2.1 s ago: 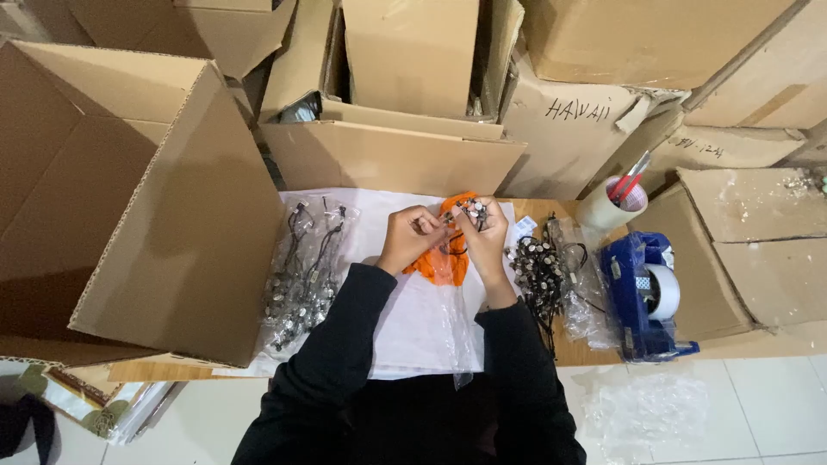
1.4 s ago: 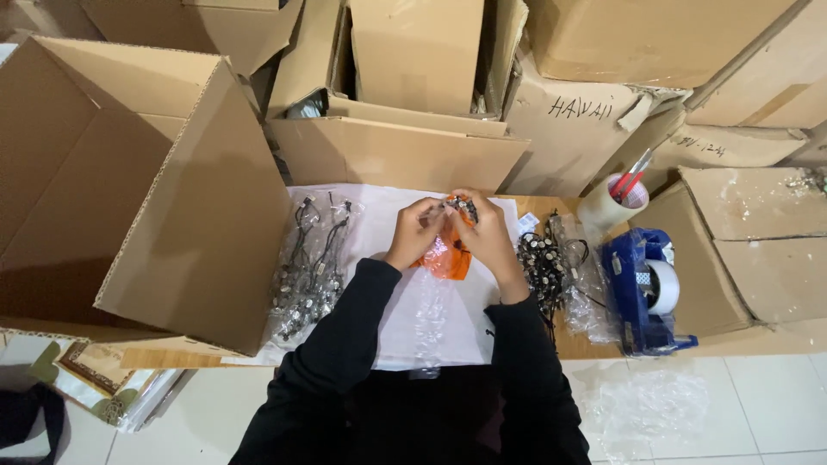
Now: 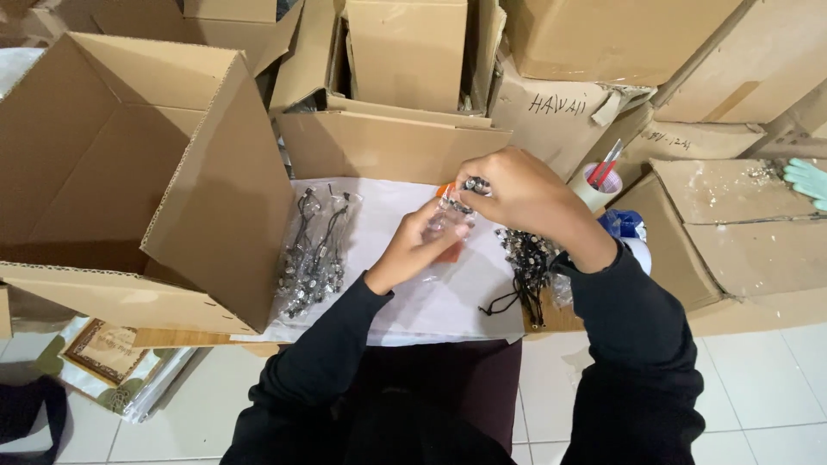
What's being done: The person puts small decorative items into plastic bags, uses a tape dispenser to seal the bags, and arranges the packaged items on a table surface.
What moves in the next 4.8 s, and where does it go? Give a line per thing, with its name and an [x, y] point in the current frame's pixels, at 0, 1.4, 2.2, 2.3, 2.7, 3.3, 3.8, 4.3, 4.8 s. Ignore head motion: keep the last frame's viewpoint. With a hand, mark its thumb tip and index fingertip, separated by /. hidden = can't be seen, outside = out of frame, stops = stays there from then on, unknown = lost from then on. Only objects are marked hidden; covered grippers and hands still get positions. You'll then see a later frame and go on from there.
silver beaded bracelet with black cord: [468, 192] [483, 202] [481, 206] [478, 212] [476, 208] [483, 203] [471, 214] [479, 216] [482, 213]
left hand: [466, 229]/[467, 214] [471, 232]/[464, 238] [476, 238]/[474, 226] [476, 242]/[470, 237] [463, 230]/[472, 245] [468, 234]/[474, 231] [459, 236]/[447, 220] [480, 239]/[451, 220] [474, 235]/[460, 228]
right hand: [462, 200]/[458, 189] [469, 211]/[466, 210] [474, 199]/[463, 210] [470, 208]/[460, 220] [470, 210]/[460, 193] [476, 200]/[470, 204] [488, 203]/[462, 206] [474, 224]/[457, 220] [482, 216]/[465, 218]

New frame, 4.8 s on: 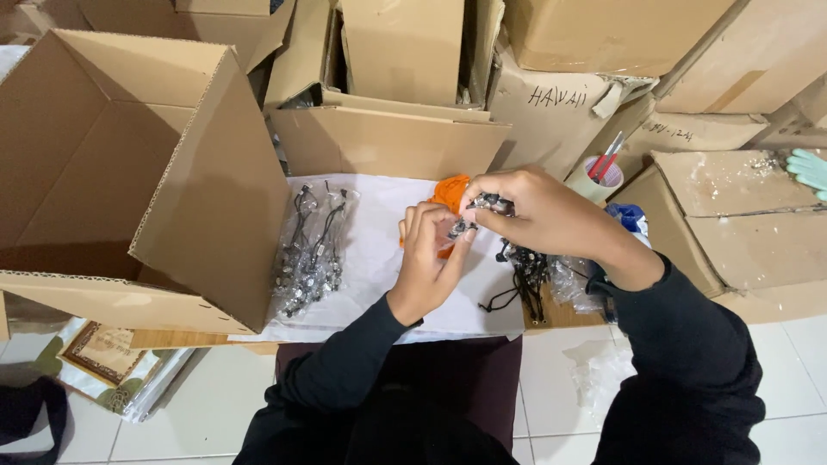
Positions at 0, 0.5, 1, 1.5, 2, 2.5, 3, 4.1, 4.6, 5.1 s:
silver beaded bracelet with black cord: [477, 211] [478, 218] [477, 217] [468, 225] [462, 232] [463, 231] [467, 235] [467, 240] [460, 244] [451, 236]
narrow clear plastic bag: [450, 235] [444, 241] [451, 244] [448, 243] [440, 247] [441, 248] [444, 270] [431, 317] [422, 317] [419, 311]
left hand: [470, 232]/[455, 225] [469, 234]/[453, 228] [468, 241]/[473, 227] [468, 244]/[463, 221] [464, 242]/[465, 226] [462, 253]/[461, 232] [466, 254]/[473, 262] [477, 271]/[482, 236] [469, 261]/[477, 240] [457, 249]/[464, 235]
right hand: [477, 213]/[460, 215] [465, 236]/[458, 220] [476, 222]/[463, 214] [483, 218]/[467, 207] [469, 238]/[465, 237] [472, 240]/[465, 233] [477, 233]/[462, 232] [475, 235]/[467, 232] [469, 238]/[459, 230] [482, 231]/[467, 217]

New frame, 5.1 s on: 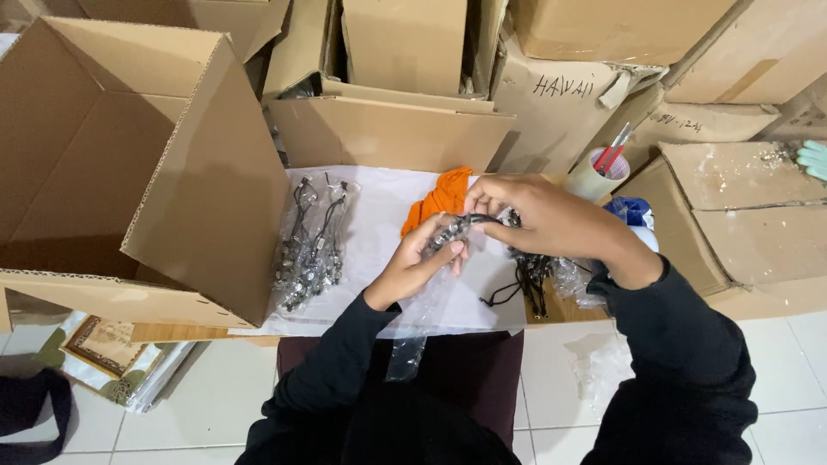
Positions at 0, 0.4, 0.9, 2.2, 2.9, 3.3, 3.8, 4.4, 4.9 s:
silver beaded bracelet with black cord: [454, 231] [453, 253] [440, 276] [430, 288] [428, 263] [443, 243] [422, 263] [429, 265] [424, 291]
narrow clear plastic bag: [420, 307] [414, 314] [413, 314] [421, 302] [427, 267] [445, 234] [430, 243] [432, 251] [428, 267]
left hand: [459, 244]/[467, 229] [466, 260]/[474, 246] [458, 250]/[477, 246] [451, 241]/[474, 244] [431, 217]/[462, 213] [403, 210]/[414, 192] [419, 216]/[423, 196] [442, 233]/[446, 231] [422, 223]/[430, 237]
right hand: [485, 227]/[470, 212] [471, 234]/[461, 247] [466, 241]/[454, 243] [475, 222]/[465, 219] [453, 226]/[453, 217] [482, 203]/[484, 200] [478, 201]/[480, 199] [460, 217]/[477, 160] [457, 224]/[439, 231]

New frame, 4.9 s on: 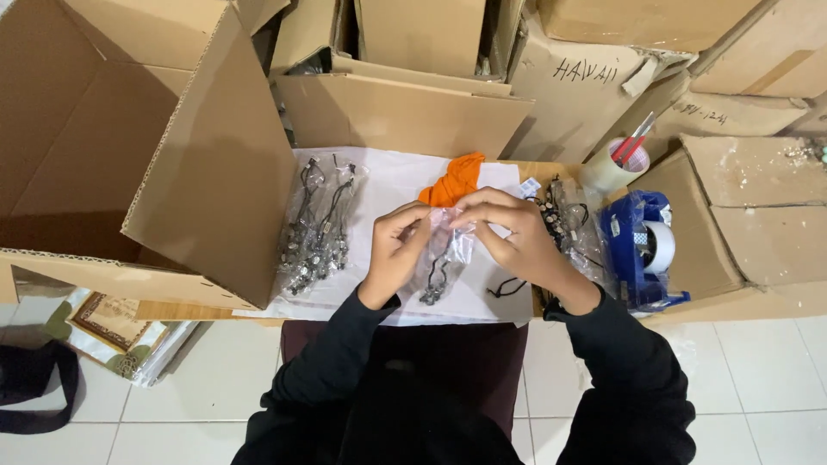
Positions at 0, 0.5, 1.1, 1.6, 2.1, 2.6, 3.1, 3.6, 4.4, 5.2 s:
silver beaded bracelet with black cord: [435, 284] [438, 263] [390, 302] [405, 312] [415, 305] [417, 297] [418, 297] [416, 293] [418, 294] [409, 296]
narrow clear plastic bag: [441, 260] [440, 248] [379, 276] [396, 287] [410, 281] [414, 275] [416, 274] [415, 270] [416, 270] [406, 270]
left hand: [436, 213]/[443, 229] [433, 228]/[436, 231] [353, 235]/[332, 228] [395, 249]/[380, 221] [408, 240]/[414, 231] [415, 231]/[419, 227] [419, 228]/[422, 226] [419, 225]/[420, 223] [417, 227]/[420, 223] [404, 228]/[408, 224]
right hand: [472, 216]/[454, 223] [457, 238]/[450, 209] [651, 220]/[658, 214] [644, 221]/[634, 231] [669, 250]/[664, 259] [683, 265]/[676, 273] [686, 286]/[675, 291] [687, 293]/[674, 301] [682, 293]/[674, 301] [669, 293]/[665, 304]

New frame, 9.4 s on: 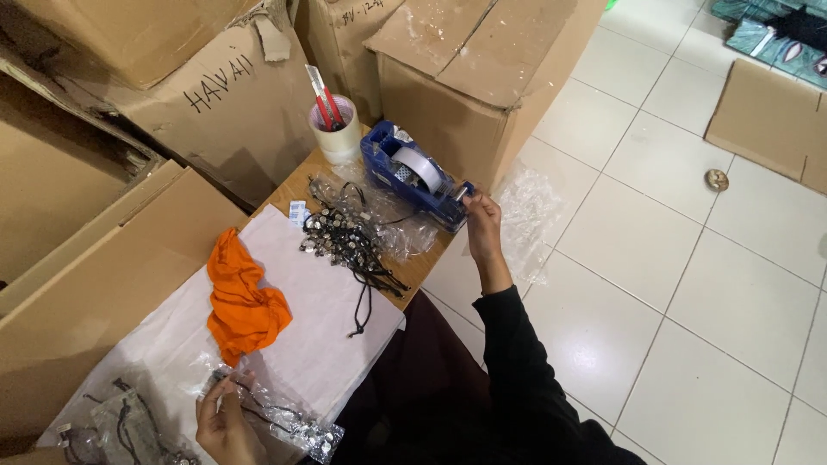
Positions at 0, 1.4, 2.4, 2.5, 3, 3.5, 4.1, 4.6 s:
silver beaded bracelet with black cord: [301, 429] [303, 433] [303, 433] [303, 434] [303, 431] [284, 435] [261, 460] [278, 462]
narrow clear plastic bag: [275, 413] [277, 416] [275, 416] [275, 417] [275, 416] [252, 415] [238, 435] [252, 436]
small piece of clear tape: hidden hidden hidden hidden [467, 208] [354, 293] [214, 413] [235, 401]
left hand: [230, 384]/[233, 378] [232, 386]/[230, 378] [235, 389]/[234, 378] [234, 389]/[234, 378] [235, 386]/[234, 378] [217, 387]/[214, 377] [212, 399]/[219, 385] [225, 400]/[226, 399]
right hand: [465, 197]/[471, 212] [461, 203]/[473, 210] [464, 202]/[476, 213] [463, 203]/[475, 212] [469, 207]/[468, 213] [350, 293]/[357, 291] [218, 418]/[218, 414] [243, 406]/[245, 401]

